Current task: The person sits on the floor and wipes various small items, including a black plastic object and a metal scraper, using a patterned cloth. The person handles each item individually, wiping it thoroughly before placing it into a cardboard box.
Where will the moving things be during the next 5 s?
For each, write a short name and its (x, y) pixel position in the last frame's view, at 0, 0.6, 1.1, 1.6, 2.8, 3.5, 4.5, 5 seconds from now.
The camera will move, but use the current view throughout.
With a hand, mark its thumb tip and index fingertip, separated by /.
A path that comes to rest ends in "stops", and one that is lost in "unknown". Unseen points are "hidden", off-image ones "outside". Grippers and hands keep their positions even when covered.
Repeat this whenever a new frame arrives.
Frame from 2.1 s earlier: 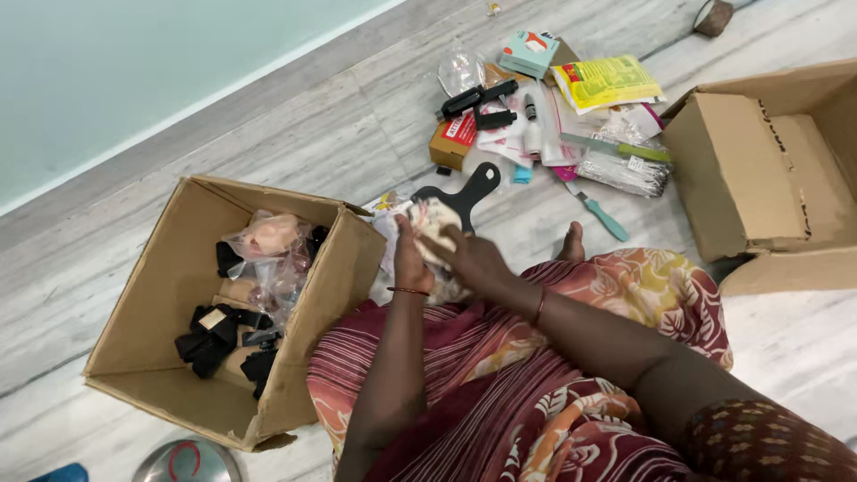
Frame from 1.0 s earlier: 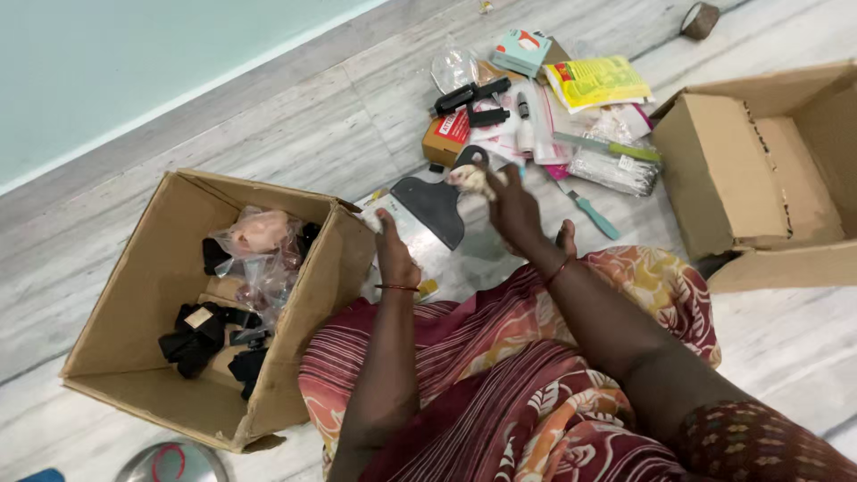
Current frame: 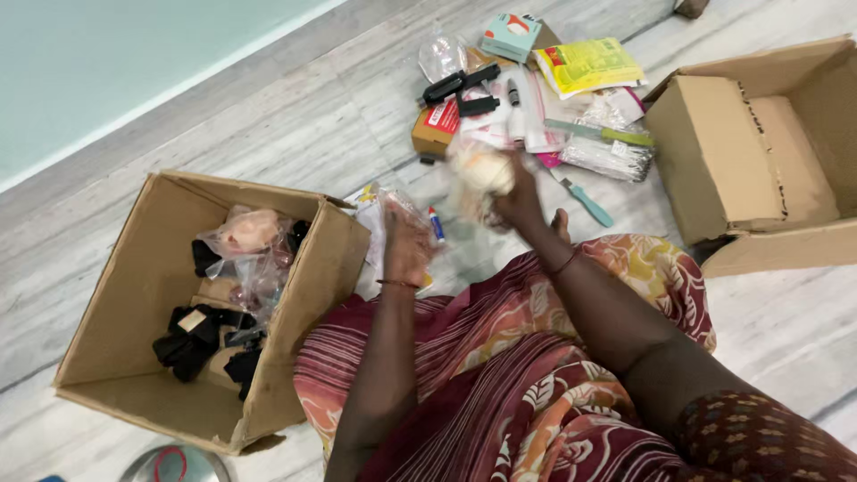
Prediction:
metal scraper with black handle: (466, 221) (391, 176) (368, 186) (444, 198) (437, 177) (394, 182) (433, 177) (385, 179)
cream patterned cloth: (482, 178) (421, 241) (412, 248) (455, 189) (448, 204) (424, 230) (465, 236) (410, 201)
left hand: (393, 210)/(410, 205) (404, 209)/(431, 194) (379, 209)/(401, 185) (433, 214)/(451, 195) (442, 228)/(461, 204) (401, 210)/(414, 192) (444, 214)/(481, 215) (389, 209)/(423, 188)
right hand: (492, 189)/(491, 155) (442, 258)/(424, 220) (432, 270)/(416, 222) (450, 204)/(462, 164) (447, 212)/(460, 167) (423, 239)/(422, 200) (451, 200)/(443, 170) (423, 249)/(417, 208)

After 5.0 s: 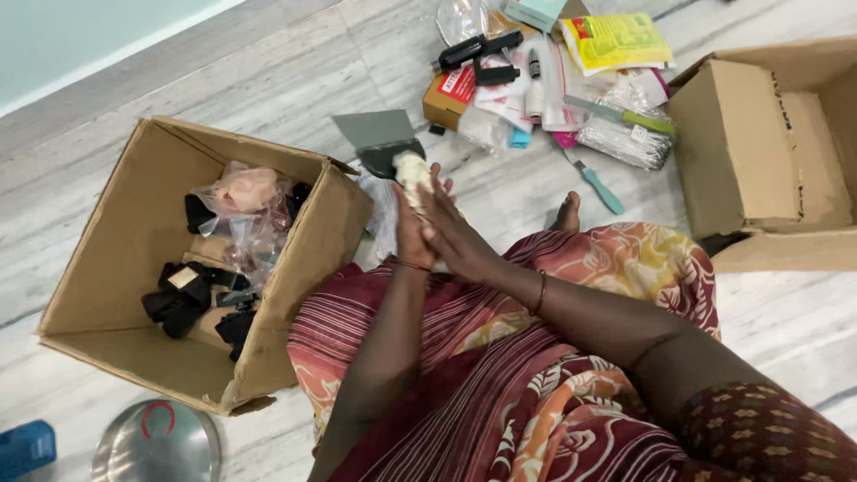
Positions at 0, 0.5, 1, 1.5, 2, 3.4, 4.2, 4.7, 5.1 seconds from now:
metal scraper with black handle: (388, 155) (437, 150) (375, 150) (467, 162) (484, 173) (442, 160) (453, 195) (460, 205) (462, 208)
cream patterned cloth: (414, 179) (467, 179) (423, 226) (497, 200) (510, 202) (456, 167) (504, 204) (502, 210) (501, 213)
left hand: (391, 187)/(427, 167) (449, 191)/(454, 174) (365, 188)/(397, 160) (486, 220)/(476, 187) (495, 234)/(495, 205) (457, 208)/(457, 190) (411, 182)/(357, 157) (428, 180)/(428, 173) (435, 185)/(428, 181)
right hand: (425, 230)/(421, 187) (460, 178)/(457, 149) (422, 246)/(412, 214) (484, 153)/(486, 123) (497, 142)/(496, 114) (457, 194)/(448, 160) (484, 171)/(478, 160) (477, 182)/(472, 158) (476, 183)/(471, 163)

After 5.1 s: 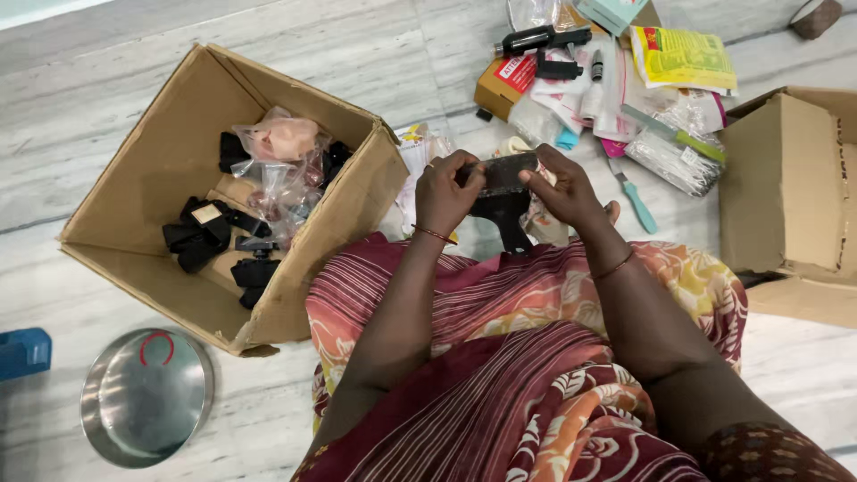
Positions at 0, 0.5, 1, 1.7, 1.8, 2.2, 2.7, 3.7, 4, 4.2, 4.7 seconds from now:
metal scraper with black handle: (502, 199) (494, 195) (496, 196) (502, 198) (508, 182) (507, 164) (514, 170) (491, 203) (497, 197) (490, 211) (478, 210)
cream patterned cloth: (542, 212) (542, 213) (545, 214) (550, 216) (551, 208) (490, 184) (479, 180) (515, 190) (487, 195) (517, 196) (497, 198)
left hand: (479, 171)/(473, 166) (457, 169)/(464, 159) (462, 168)/(465, 165) (452, 171)/(466, 153) (460, 168)/(450, 137) (462, 171)/(490, 155) (447, 178)/(481, 155) (450, 188)/(477, 156) (447, 191)/(475, 165) (449, 193)/(477, 161) (446, 181)/(484, 176)
right hand: (523, 177)/(521, 155) (518, 175)/(517, 165) (517, 175)/(514, 156) (534, 168)/(530, 156) (545, 159)/(544, 147) (484, 203)/(485, 169) (479, 215)/(470, 183) (508, 182)/(502, 159) (480, 201)/(469, 179) (510, 182)/(507, 155) (491, 196)/(487, 167)

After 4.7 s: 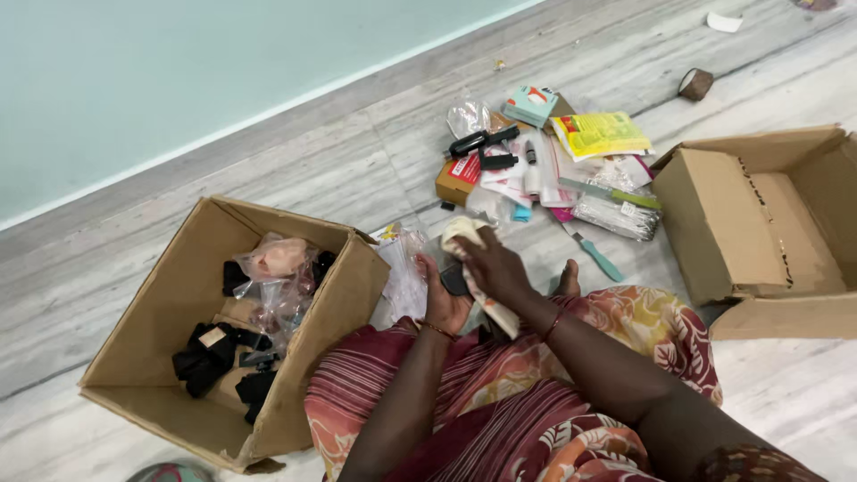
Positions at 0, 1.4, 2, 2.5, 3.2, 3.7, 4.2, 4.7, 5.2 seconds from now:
metal scraper with black handle: (459, 277) (456, 253) (468, 259) (462, 256) (424, 233) (420, 232) (400, 225) (443, 220) (430, 217)
cream patterned cloth: (473, 264) (483, 250) (500, 257) (495, 255) (444, 242) (438, 248) (438, 263) (463, 276) (446, 289)
left hand: (425, 257)/(459, 246) (422, 243)/(443, 231) (433, 247)/(462, 236) (428, 247)/(454, 236) (393, 244)/(425, 225) (387, 240)/(420, 231) (351, 235)/(377, 212) (413, 227)/(434, 212) (398, 239)/(410, 219)
right hand: (467, 263)/(458, 239) (477, 235)/(471, 211) (497, 221)/(493, 191) (490, 225)/(486, 201) (452, 274)/(438, 247) (447, 271)/(436, 254) (447, 289)/(432, 271) (460, 268)/(452, 236) (441, 293)/(428, 267)

